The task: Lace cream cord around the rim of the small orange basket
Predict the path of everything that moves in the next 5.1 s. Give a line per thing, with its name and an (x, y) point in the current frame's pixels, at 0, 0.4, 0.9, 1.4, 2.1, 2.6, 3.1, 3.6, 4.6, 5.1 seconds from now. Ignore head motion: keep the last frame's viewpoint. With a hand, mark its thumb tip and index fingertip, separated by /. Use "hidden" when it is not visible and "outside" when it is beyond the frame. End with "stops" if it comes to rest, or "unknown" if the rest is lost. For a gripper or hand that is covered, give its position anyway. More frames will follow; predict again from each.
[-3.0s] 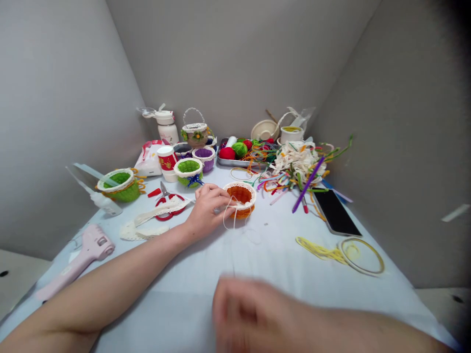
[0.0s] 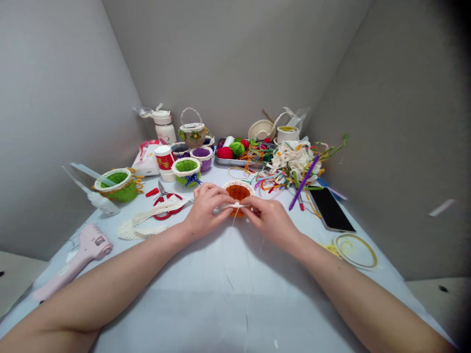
thin cream cord with needle: (237, 257) (238, 256) (239, 256) (239, 256) (241, 254) (243, 245) (242, 243) (244, 217) stops
left hand: (232, 207)/(235, 203) (230, 207)/(230, 194) (231, 207)/(231, 193) (232, 205)/(236, 202) (236, 205)/(241, 203) (239, 204)/(240, 203) (242, 206)/(241, 203) (241, 195)/(242, 196) (240, 199)/(241, 200) (243, 201)/(242, 201)
right hand: (243, 209)/(239, 208) (251, 206)/(246, 206) (250, 206)/(247, 207) (250, 207)/(246, 208) (245, 206)/(241, 205) (245, 205)/(242, 205) (246, 204)/(242, 205) (261, 197)/(252, 196) (250, 201)/(249, 205) (250, 205)/(249, 210)

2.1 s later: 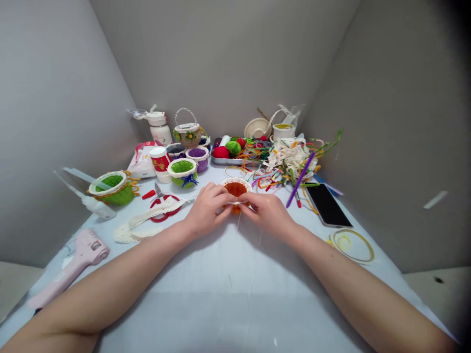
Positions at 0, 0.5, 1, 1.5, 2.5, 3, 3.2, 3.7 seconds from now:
thin cream cord with needle: (238, 253) (240, 244) (239, 243) (240, 216) (238, 216) (238, 216) (238, 217) (248, 215)
left hand: (231, 205)/(237, 203) (235, 204)/(236, 203) (238, 205)/(237, 203) (237, 194)/(238, 195) (236, 198)/(236, 199) (239, 200)/(238, 200) (239, 201)/(238, 201) (242, 206)/(243, 206)
right hand: (241, 205)/(237, 204) (241, 205)/(238, 204) (242, 204)/(238, 204) (256, 196)/(247, 195) (246, 200)/(245, 204) (246, 204)/(245, 209) (242, 204)/(245, 206) (247, 193)/(248, 195)

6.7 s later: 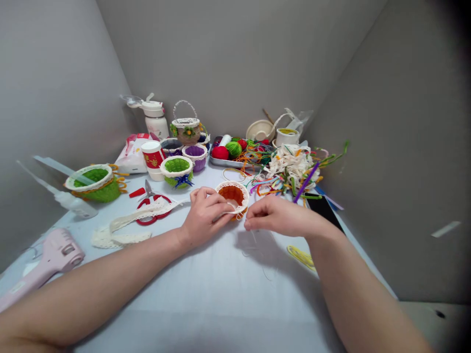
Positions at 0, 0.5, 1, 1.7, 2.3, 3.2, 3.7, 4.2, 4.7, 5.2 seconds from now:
thin cream cord with needle: (254, 235) (258, 206) (256, 236) (250, 244) (247, 246) (248, 245) (247, 241) (246, 223) (248, 231) (248, 231)
left hand: (233, 212)/(235, 212) (233, 211)/(235, 209) (230, 207)/(230, 202) (224, 204)/(217, 192) (228, 205)/(229, 199) (234, 202)/(235, 201) (233, 212)/(235, 210) (232, 212)/(234, 211) (231, 215)/(234, 216) (231, 215)/(233, 217)
right hand: (247, 225)/(251, 231) (266, 202)/(271, 208) (239, 210)/(237, 208) (247, 204)/(241, 206) (247, 204)/(241, 205) (244, 204)/(239, 202) (248, 209)/(243, 205) (252, 195)/(242, 197) (248, 203)/(239, 214) (243, 205)/(239, 215)

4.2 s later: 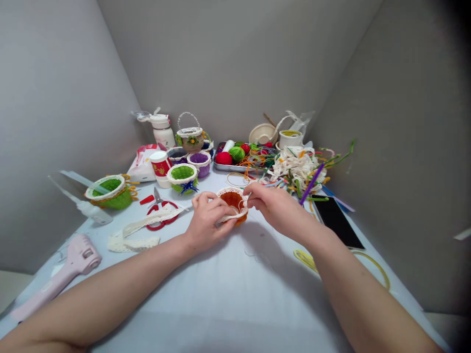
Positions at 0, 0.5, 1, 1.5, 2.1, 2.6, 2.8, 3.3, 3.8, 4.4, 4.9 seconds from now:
small orange woven basket: (232, 206) (233, 207) (232, 207) (233, 207) (235, 208) (234, 210) (230, 207) (233, 203) (230, 206) (223, 200) (224, 200)
thin cream cord with needle: (248, 227) (251, 235) (251, 236) (257, 232) (256, 237) (273, 245) (260, 237) (228, 215) (227, 224) (226, 236) (226, 236)
left hand: (235, 217)/(236, 216) (234, 219)/(237, 221) (234, 220)/(236, 221) (235, 221)/(238, 222) (235, 219)/(238, 219) (233, 215)/(236, 216) (230, 209)/(231, 212) (229, 206)/(230, 209) (228, 209)/(229, 210) stops
right hand: (254, 200)/(243, 202) (249, 208)/(242, 218) (245, 209)/(242, 220) (243, 211)/(243, 221) (250, 208)/(237, 210) (241, 208)/(236, 214) (235, 212)/(234, 217) (208, 252)/(205, 257) unknown

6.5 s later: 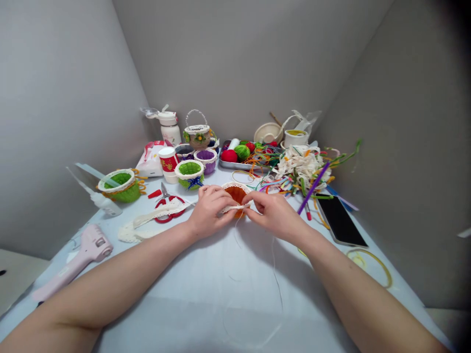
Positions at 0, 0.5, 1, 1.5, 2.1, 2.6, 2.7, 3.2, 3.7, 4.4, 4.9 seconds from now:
thin cream cord with needle: (274, 263) (274, 263) (272, 260) (271, 260) (274, 267) (272, 261) (271, 261) (244, 227) (270, 196) (319, 172) (327, 194)
left hand: (236, 208)/(236, 208) (237, 208)/(238, 207) (231, 200)/(233, 202) (232, 200)/(233, 202) (237, 203)/(236, 205) (239, 208)/(241, 208) (241, 211)/(242, 210) (242, 214)/(243, 216) (239, 209)/(242, 209) stops
right hand: (247, 210)/(244, 209) (251, 208)/(246, 203) (253, 198)/(247, 203) (248, 200)/(243, 203) (245, 206)/(242, 208) (245, 197)/(247, 196) (246, 198)/(245, 201) (324, 155)/(307, 159) (276, 198)/(278, 200) (383, 130)/(368, 151) unknown

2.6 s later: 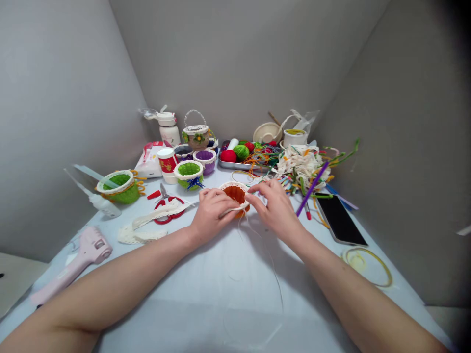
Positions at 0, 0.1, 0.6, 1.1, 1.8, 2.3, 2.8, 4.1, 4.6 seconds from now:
thin cream cord with needle: (272, 261) (271, 261) (243, 228) (269, 196) (317, 171) (325, 193) (332, 212) (264, 229) hidden
long cream fabric strip: (161, 211) (160, 212) (161, 212) (163, 213) (162, 211) (162, 212) (163, 211) (161, 212) (211, 215)
left hand: (238, 209)/(240, 208) (240, 211)/(241, 211) (241, 215)/(243, 216) (238, 210)/(241, 210) (237, 209)/(239, 210) (237, 209)/(239, 209) (237, 210)/(238, 202) (233, 197)/(224, 192) (242, 190)/(235, 185)
right hand: (244, 197)/(246, 196) (245, 198)/(244, 201) (322, 155)/(305, 159) (275, 198)/(277, 200) (380, 129)/(365, 150) unknown

